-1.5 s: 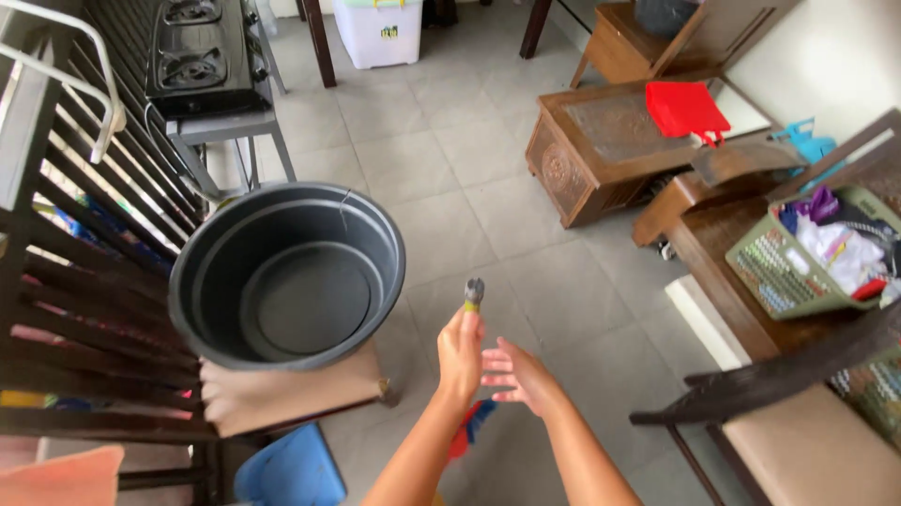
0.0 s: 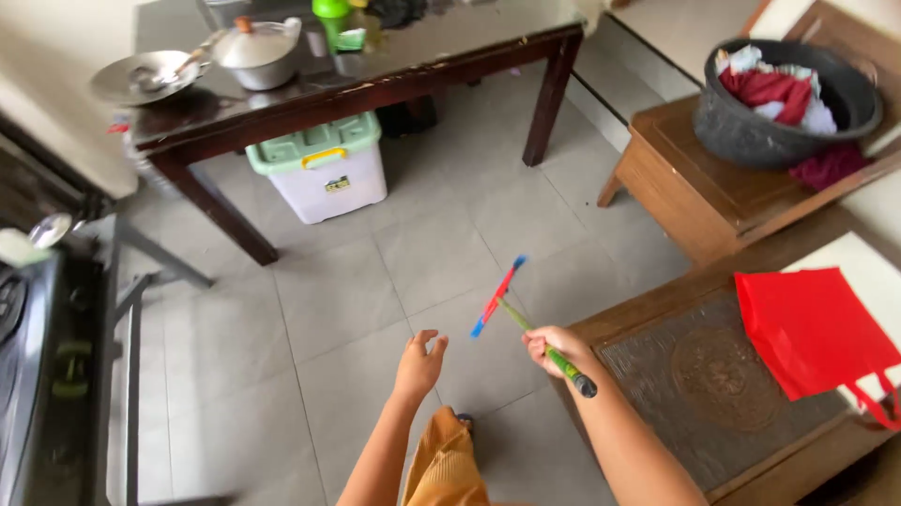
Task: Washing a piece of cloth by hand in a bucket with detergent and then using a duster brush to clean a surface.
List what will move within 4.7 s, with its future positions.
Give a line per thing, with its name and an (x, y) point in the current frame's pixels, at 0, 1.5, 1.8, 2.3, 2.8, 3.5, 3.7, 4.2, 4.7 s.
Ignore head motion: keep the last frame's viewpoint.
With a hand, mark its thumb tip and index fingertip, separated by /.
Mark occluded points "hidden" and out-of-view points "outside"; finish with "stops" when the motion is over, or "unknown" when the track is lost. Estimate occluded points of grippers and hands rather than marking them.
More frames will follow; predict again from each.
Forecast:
broom with green handle and red-blue head: (527, 327) (639, 63) (653, 60) (641, 10) (618, 2) (589, 17) (573, 13) (563, 31) (556, 23)
small purple star-shaped object: hidden (514, 75) (514, 75) (514, 75) (514, 75) (514, 75) (514, 75) (516, 52) (511, 39)
left hand: (444, 344)/(433, 338) (592, 25)/(584, 27) (586, 8)/(579, 8) (581, 0)/(571, 5) outside/(549, 6) (541, 4)/(532, 9) (544, 6)/(536, 13) (539, 12)/(531, 18) (536, 9)/(528, 14)
right hand: (527, 332)/(528, 338) (640, 79)/(644, 79) (655, 76)/(655, 79) (660, 13)/(661, 19) (633, 9)/(628, 13) (601, 19)/(601, 26) (599, 15)/(594, 17) (578, 34)/(576, 39) (583, 20)/(576, 25)

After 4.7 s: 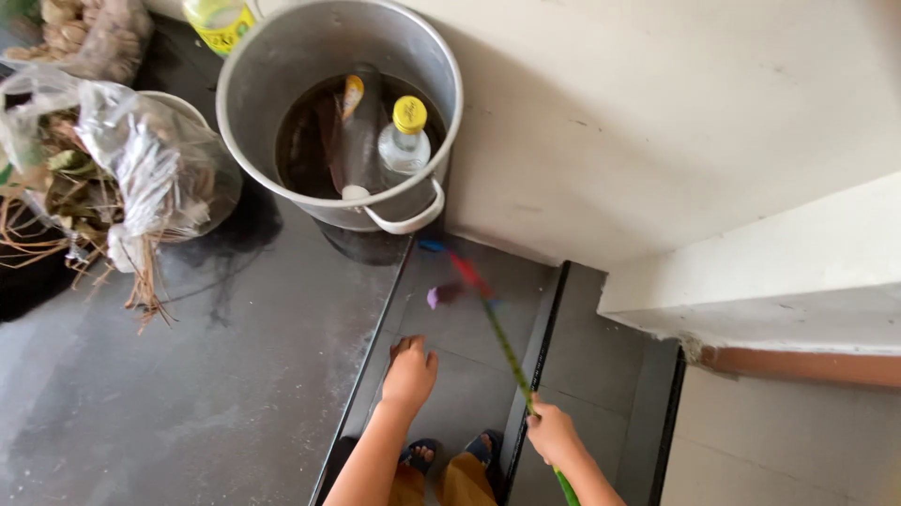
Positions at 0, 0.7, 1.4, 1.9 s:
broom with green handle and red-blue head: (510, 354) (498, 352) (509, 363) (469, 389)
small purple star-shaped object: (434, 297) (398, 306) hidden hidden
left hand: (433, 351)/(421, 336) (403, 396)/(392, 379) (397, 430)/(397, 413) (388, 491)/(392, 433)
right hand: (532, 420)/(532, 397) (503, 406)/(504, 387) (523, 427)/(523, 419) (498, 500)/(499, 455)

